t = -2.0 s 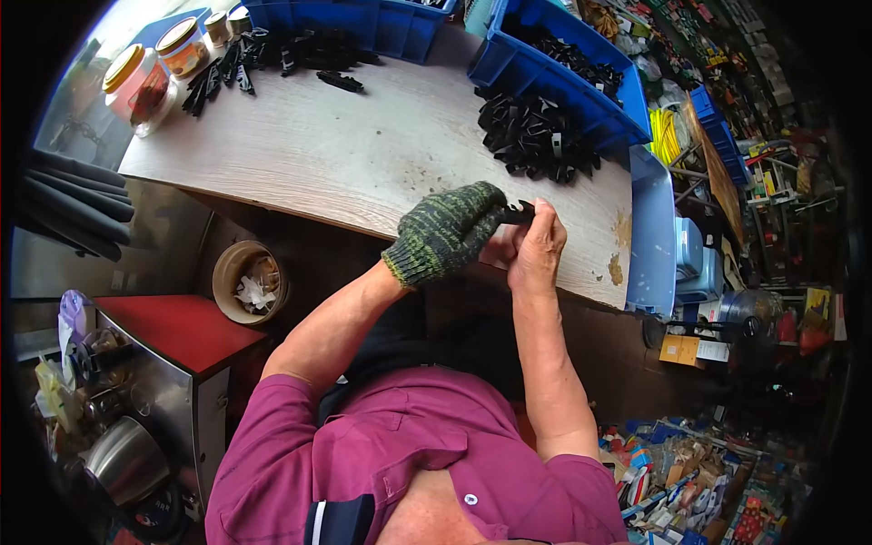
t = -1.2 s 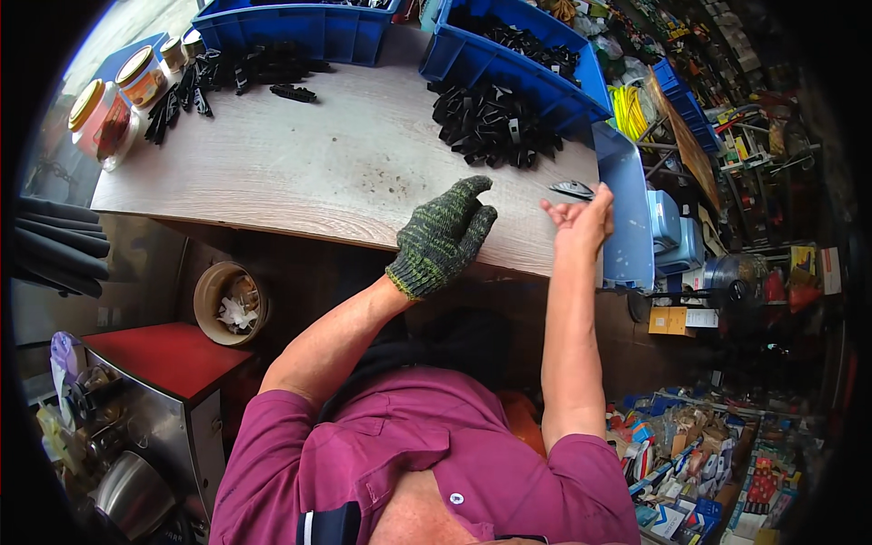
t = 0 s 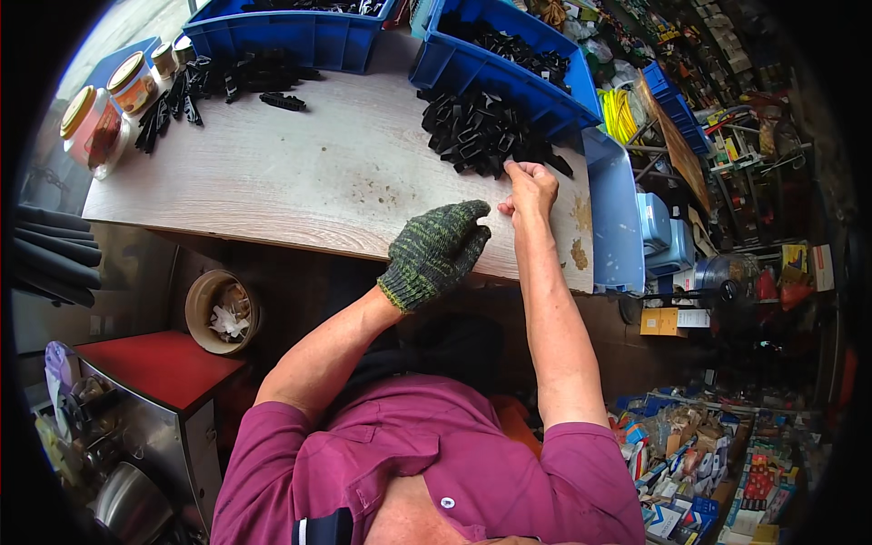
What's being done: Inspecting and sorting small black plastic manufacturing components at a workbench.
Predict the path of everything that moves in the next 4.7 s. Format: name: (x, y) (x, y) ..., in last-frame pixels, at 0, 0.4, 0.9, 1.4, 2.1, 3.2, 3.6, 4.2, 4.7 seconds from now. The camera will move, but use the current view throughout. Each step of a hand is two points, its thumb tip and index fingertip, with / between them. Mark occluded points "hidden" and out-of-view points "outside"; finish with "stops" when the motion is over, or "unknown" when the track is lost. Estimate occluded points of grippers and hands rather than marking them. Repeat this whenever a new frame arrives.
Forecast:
black plastic clip lever: (283, 101) (283, 101) (283, 101) (283, 101) (283, 101) (283, 101) (283, 101) (298, 119) (313, 144)
black U-shaped spring clip: hidden hidden hidden hidden (507, 169) (475, 189) (460, 183) (474, 195) (474, 195)
right hand: (507, 159)/(513, 167) (509, 155)/(514, 165) (523, 159)/(526, 167) (514, 158)/(514, 165) (514, 161)/(516, 166) (481, 186)/(477, 194) (469, 183)/(462, 198) (486, 180)/(478, 204) (489, 181)/(477, 207)

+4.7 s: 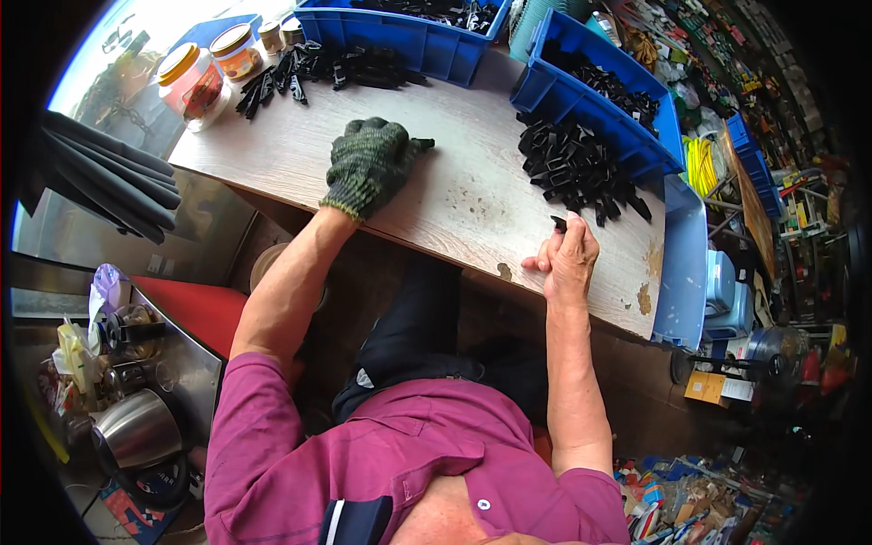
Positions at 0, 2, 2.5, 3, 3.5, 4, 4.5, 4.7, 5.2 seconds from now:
black U-shaped spring clip: hidden hidden hidden hidden (600, 206) (603, 213) (611, 218) (583, 233) (572, 237)
left hand: (416, 146)/(398, 148) (559, 258)/(561, 232) (562, 261)/(564, 234) (561, 262)/(566, 238) (561, 262)/(567, 237) (563, 264)/(567, 238) (560, 244)/(557, 220) (568, 232)/(565, 215) (555, 246)/(556, 234)
right hand: (574, 212)/(559, 235) (654, 221)/(659, 224) (647, 221)/(648, 229) (620, 217)/(620, 213) (614, 214)/(613, 211) (611, 214)/(611, 215) (621, 223)/(620, 225) (595, 234)/(592, 233) (572, 227)/(559, 246)

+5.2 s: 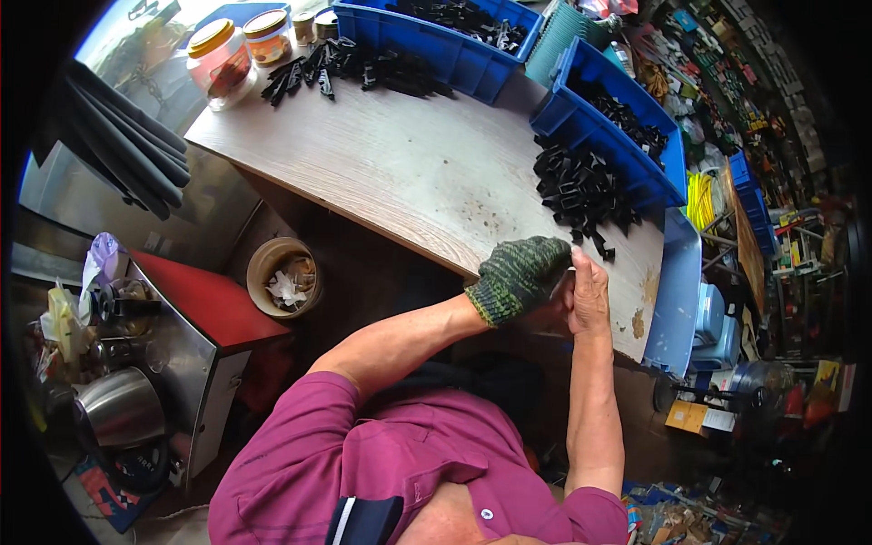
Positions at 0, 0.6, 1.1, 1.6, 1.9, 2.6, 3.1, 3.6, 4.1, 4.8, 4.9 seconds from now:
black U-shaped spring clip: (578, 257) (565, 261) (574, 260) (576, 264) (571, 264) (637, 270) hidden hidden hidden hidden hidden
black plastic clip lever: hidden hidden (423, 111) (565, 274) (562, 267) (629, 266) hidden hidden hidden hidden hidden
black plastic clip lever: hidden hidden (426, 102) (426, 102) (426, 102) (426, 102) (426, 102) (426, 102) (426, 102) (550, 237) (565, 259)
black U-shaped spring clip: (604, 249) (604, 249) (604, 249) (604, 249) (604, 249) (604, 249) (604, 249) (615, 258) (568, 257) (581, 260) (581, 259)
left hand: (561, 265)/(563, 253) (382, 69)/(365, 69) (417, 124)/(414, 117) (553, 270)/(553, 256) (559, 270)/(560, 252) (433, 111)/(416, 95) (461, 178)/(466, 167) (520, 222)/(523, 198) (554, 267)/(551, 254) (526, 240)/(528, 227) (539, 259)/(541, 246)
right hand: (579, 248)/(564, 266) (580, 248)/(568, 267) (589, 249)/(571, 265) (598, 259)/(573, 264) (589, 259)/(573, 270) (652, 268)/(636, 274) (625, 247)/(623, 264) (616, 248)/(611, 259) (573, 245)/(560, 258) (593, 253)/(574, 273) (593, 255)/(574, 270)

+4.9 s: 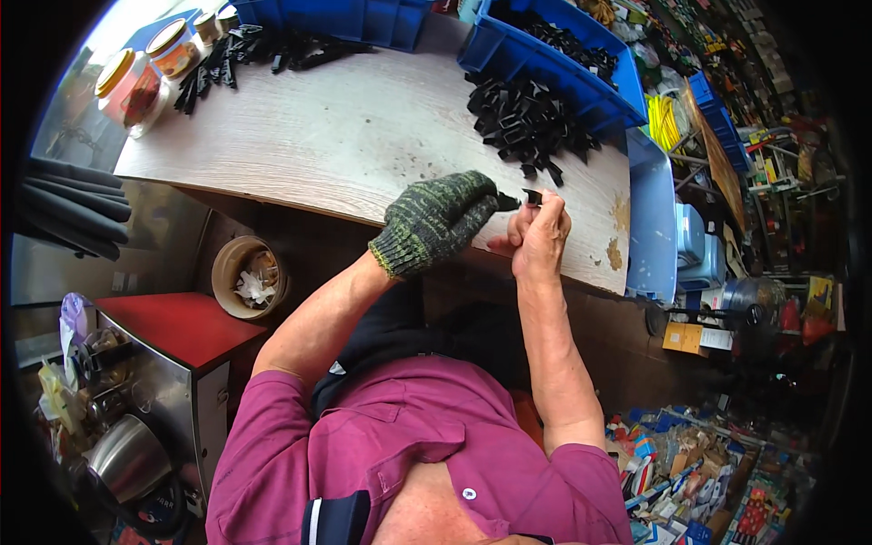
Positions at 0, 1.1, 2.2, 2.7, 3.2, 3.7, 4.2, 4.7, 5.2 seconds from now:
black plastic clip lever: hidden hidden (387, 110) (374, 111) (374, 111) (414, 124) (510, 202) (523, 205) hidden
black U-shaped spring clip: (555, 174) (555, 174) (553, 171) (505, 186) (511, 189) (518, 191) (525, 197) (531, 204) hidden
left hand: (488, 204)/(488, 190) (536, 214)/(531, 195) (388, 109)/(380, 101) (498, 207)/(490, 178) (489, 206)/(486, 183) (405, 136)/(400, 126) (493, 202)/(493, 185) (509, 205)/(508, 174) (510, 209)/(509, 181)
right hand: (550, 190)/(531, 209) (554, 203)/(544, 221) (556, 170)/(565, 178) (519, 179)/(512, 186) (505, 182)/(503, 204) (535, 180)/(522, 207) (543, 188)/(521, 196) (549, 192)/(535, 211) (542, 178)/(552, 166)

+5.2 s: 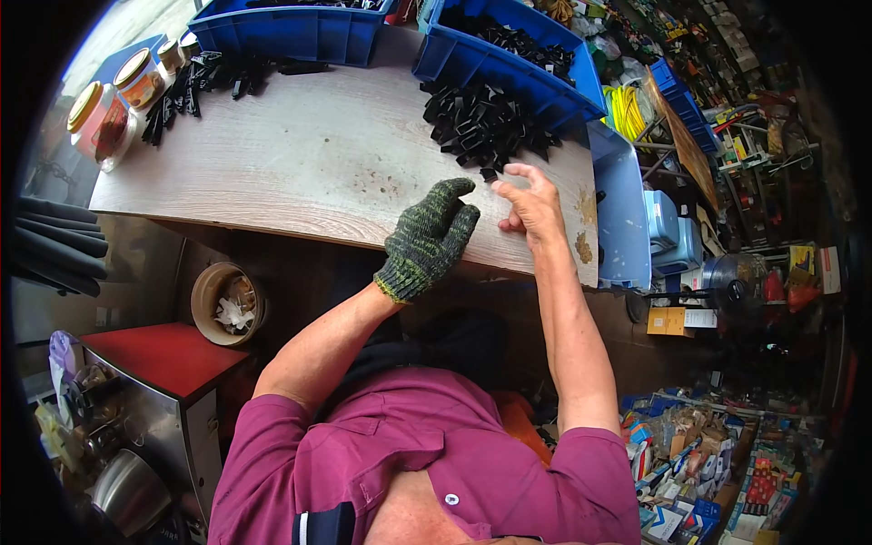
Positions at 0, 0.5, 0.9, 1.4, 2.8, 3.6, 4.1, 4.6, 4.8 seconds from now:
black plastic clip lever: (304, 68) (304, 68) (304, 68) (304, 68) (320, 94) (463, 193) (539, 166) hidden hidden
black U-shaped spring clip: hidden (491, 174) (480, 168) (457, 167) (469, 181) (475, 191) (549, 176) hidden hidden
left hand: (471, 213)/(467, 186) (445, 182)/(442, 160) (452, 164)/(443, 149) (451, 165)/(450, 170) (319, 97)/(315, 88) (452, 186)/(454, 176) (465, 190)/(457, 164) (476, 199)/(471, 178) (482, 200)/(476, 175)
right hand: (502, 179)/(511, 166) (474, 182)/(485, 171) (468, 173)/(479, 168) (460, 173)/(456, 182) (483, 174)/(473, 195) (489, 181)/(477, 196) (565, 177)/(544, 188) (507, 153)/(511, 166) (510, 158)/(510, 165)

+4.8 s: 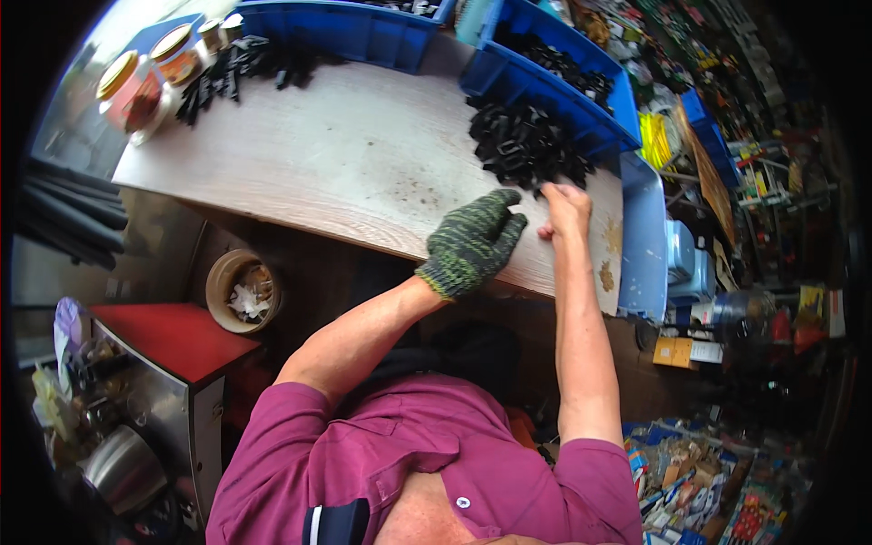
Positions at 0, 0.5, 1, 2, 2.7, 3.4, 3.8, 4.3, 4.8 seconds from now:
black U-shaped spring clip: (540, 191) (530, 201) (512, 210) hidden (517, 208) (526, 207) (520, 215) (526, 219) (622, 223)
black plastic clip lever: hidden hidden hidden (323, 84) (402, 138) (486, 206) (509, 218) (511, 221) (619, 215)
left hand: (517, 221)/(513, 196) (523, 217)/(515, 207) (353, 93)/(341, 68) (316, 92)/(304, 93) (379, 114)/(378, 101) (472, 209)/(470, 193) (498, 211)/(496, 198) (486, 183)/(493, 160) (388, 92)/(382, 84)
right hand: (544, 181)/(543, 188) (533, 197)/(527, 210) (525, 193)/(517, 220) unknown

